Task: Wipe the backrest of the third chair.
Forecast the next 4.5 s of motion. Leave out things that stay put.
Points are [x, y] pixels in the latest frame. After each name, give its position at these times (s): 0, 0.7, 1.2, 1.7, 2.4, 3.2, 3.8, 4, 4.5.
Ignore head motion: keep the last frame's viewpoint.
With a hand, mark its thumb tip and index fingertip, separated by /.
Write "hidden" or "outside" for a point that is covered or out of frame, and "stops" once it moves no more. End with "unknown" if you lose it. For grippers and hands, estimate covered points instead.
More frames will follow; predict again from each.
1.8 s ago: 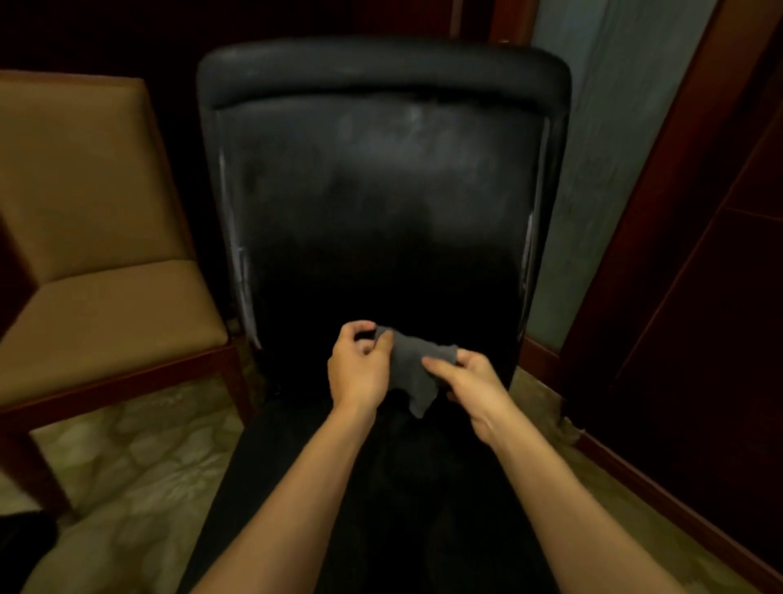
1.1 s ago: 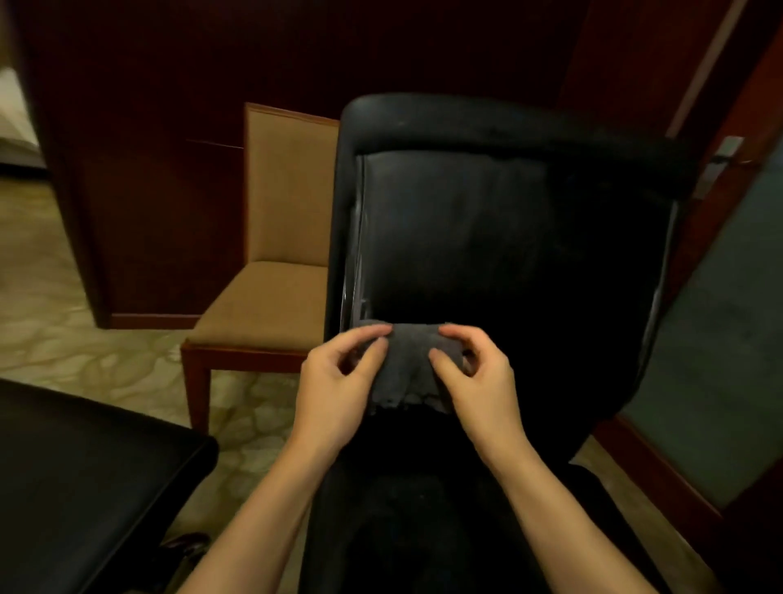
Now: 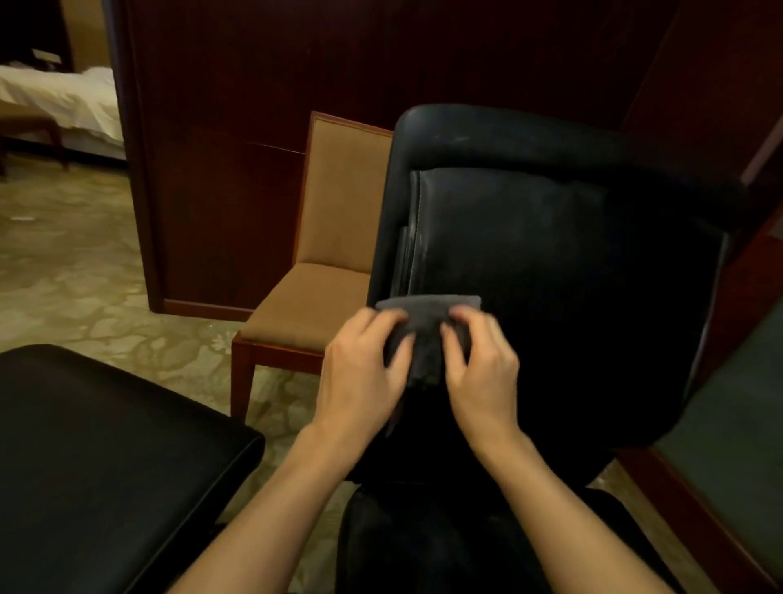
gray cleaning cloth: [426, 331] [433, 270] [425, 308] [416, 308] [412, 336] [389, 429] [382, 438] [377, 460] [369, 444]
left hand: [406, 336]/[402, 319] [412, 300]/[407, 275] [400, 316]/[400, 301] [400, 334]/[397, 320] [396, 367]/[394, 348] [382, 456]/[380, 447] [378, 459]/[374, 457] [374, 471]/[372, 467] [373, 462]/[368, 459]
right hand: [447, 327]/[451, 315] [448, 293]/[449, 275] [443, 330]/[441, 317] [433, 326]/[430, 307] [428, 351]/[426, 333] [403, 440]/[402, 432] [397, 439]/[397, 433] [394, 469]/[396, 467] [383, 451]/[385, 450]

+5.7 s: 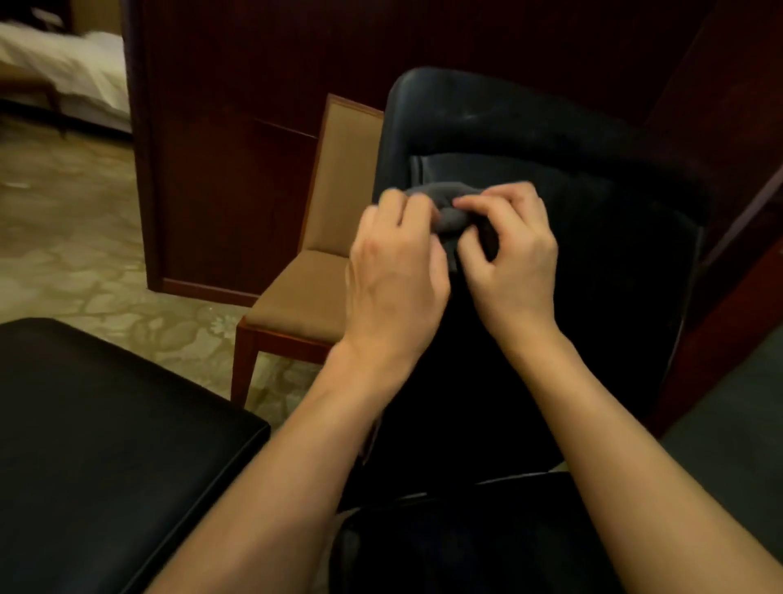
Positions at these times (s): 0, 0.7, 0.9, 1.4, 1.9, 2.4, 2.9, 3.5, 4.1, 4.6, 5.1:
gray cleaning cloth: [448, 214] [385, 234] [371, 241] [404, 75] [412, 80] [370, 262] [340, 317] [341, 346] [318, 513] [308, 537] [291, 577]
left hand: [426, 236]/[426, 224] [370, 252]/[368, 242] [351, 254]/[353, 244] [373, 96]/[364, 74] [385, 90]/[380, 81] [334, 278]/[338, 234] [315, 335]/[317, 299] [310, 389]/[309, 340] [310, 547]/[312, 502] [305, 577]/[300, 536] outside/[302, 576]
right hand: [470, 229]/[463, 204] [406, 251]/[411, 223] [397, 251]/[399, 227] [439, 98]/[431, 71] [439, 109]/[434, 84] [410, 286]/[406, 251] [373, 325]/[366, 284] [389, 380]/[368, 341] [326, 549]/[325, 524] [312, 575]/[317, 555] outside

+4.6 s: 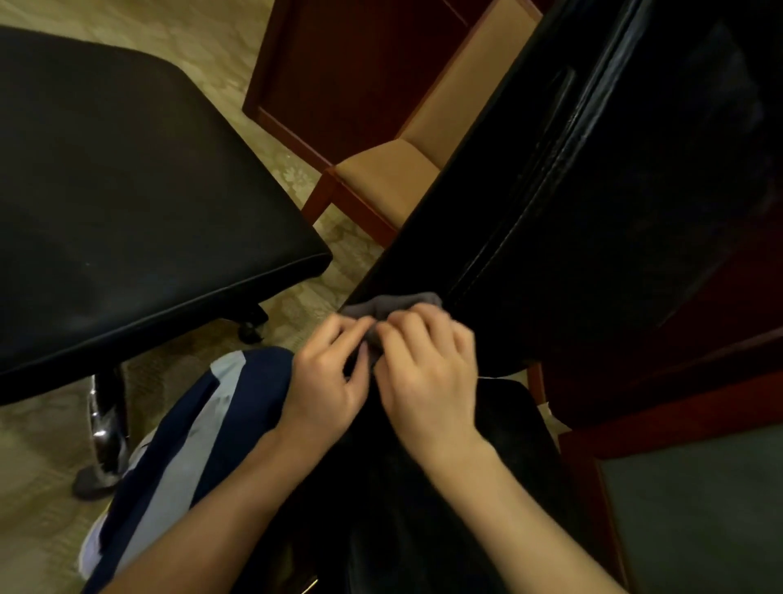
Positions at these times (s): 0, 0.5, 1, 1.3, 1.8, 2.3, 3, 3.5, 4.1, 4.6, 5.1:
gray cleaning cloth: [382, 311] [351, 336] [397, 328] [486, 235] [455, 260] [540, 130] [347, 313] [427, 234] [406, 261] [543, 133] [460, 257]
left hand: [364, 339]/[368, 313] [349, 359]/[349, 348] [395, 347]/[399, 328] [476, 264]/[478, 243] [443, 282]/[447, 268] [523, 152]/[532, 133] [345, 343]/[346, 335] [415, 272]/[429, 254] [397, 285]/[410, 280] [513, 157]/[513, 142] [437, 266]/[434, 264]
right hand: [383, 329]/[387, 322] [361, 354]/[364, 356] [417, 336]/[419, 336] [522, 247]/[512, 228] [486, 272]/[475, 266] [575, 147]/[569, 122] [349, 330]/[361, 340] [455, 240]/[461, 250] [432, 264]/[435, 270] [576, 161]/[571, 145] [478, 273]/[475, 262]

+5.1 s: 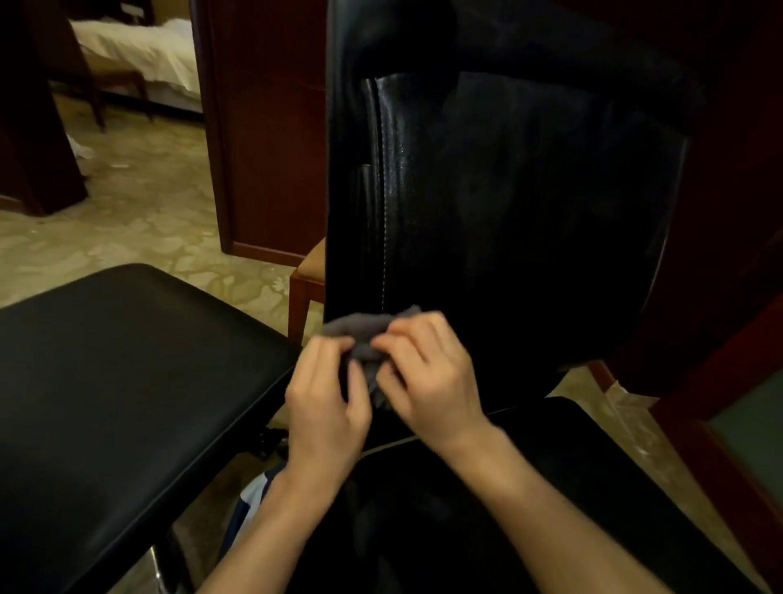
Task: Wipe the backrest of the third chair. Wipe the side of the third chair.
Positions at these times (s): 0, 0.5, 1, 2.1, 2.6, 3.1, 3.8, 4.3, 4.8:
gray cleaning cloth: [367, 340] [414, 167] [513, 329] [657, 550] [606, 466] outside [590, 436] outside [634, 556]
left hand: [349, 358]/[350, 355] [399, 180]/[397, 173] [500, 324]/[501, 316] [614, 559]/[625, 560] [586, 458]/[591, 457] outside [575, 432]/[588, 422] outside [598, 542]/[628, 532]
right hand: [387, 348]/[382, 339] [435, 180]/[427, 173] [528, 336]/[525, 321] [667, 588]/[663, 571] [626, 491]/[623, 479] outside [609, 455]/[611, 440] outside outside/[635, 578]

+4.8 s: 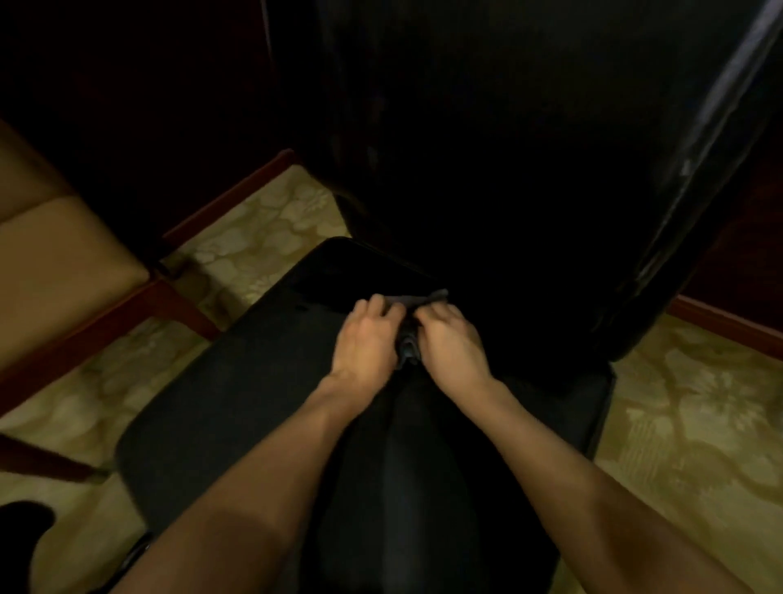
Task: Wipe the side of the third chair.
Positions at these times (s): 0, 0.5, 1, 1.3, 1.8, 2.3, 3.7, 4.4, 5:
gray cleaning cloth: [410, 320] [349, 335] [508, 398] [530, 445] [538, 451] [567, 471] hidden hidden hidden
left hand: [386, 338]/[396, 308] [332, 347]/[338, 326] [482, 407]/[494, 398] [513, 436]/[514, 419] [537, 418]/[541, 407] [541, 440]/[559, 431] unknown
right hand: [428, 345]/[421, 332] [363, 342]/[354, 322] [526, 429]/[529, 419] [550, 464]/[542, 435] [543, 440]/[575, 422] [594, 471]/[589, 465] unknown

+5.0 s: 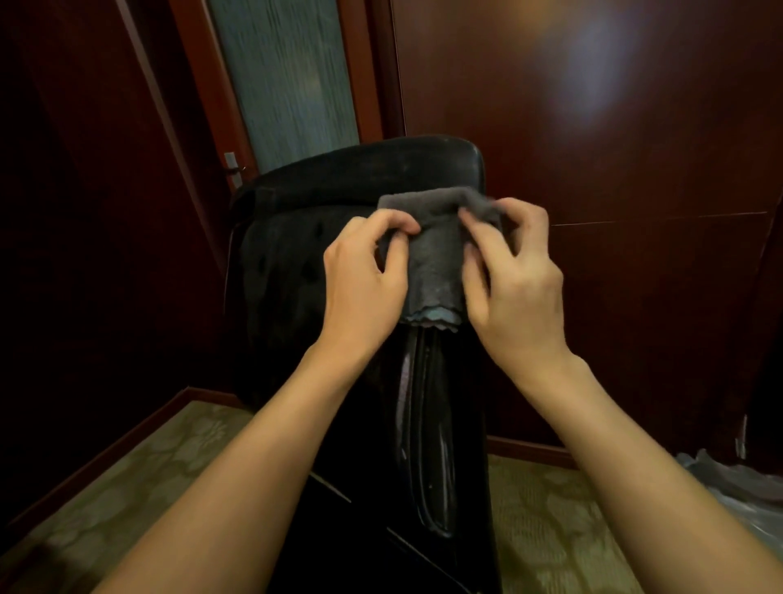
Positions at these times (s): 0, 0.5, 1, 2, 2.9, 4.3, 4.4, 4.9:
gray cleaning cloth: [436, 251] [409, 301] [415, 183] [405, 279] [387, 413] [418, 416] [433, 347] [440, 387]
left hand: [399, 234]/[417, 226] [395, 329]/[394, 305] [403, 196]/[404, 170] [389, 307]/[393, 281] [386, 437]/[379, 424] [405, 435]/[396, 410] [415, 356]/[408, 335] [421, 405]/[429, 376]
right hand: [468, 245]/[465, 217] [432, 298]/[438, 285] [436, 182]/[454, 174] [423, 267]/[442, 271] [406, 410]/[416, 394] [442, 420]/[445, 397] [458, 350]/[463, 324] [447, 410]/[452, 396]

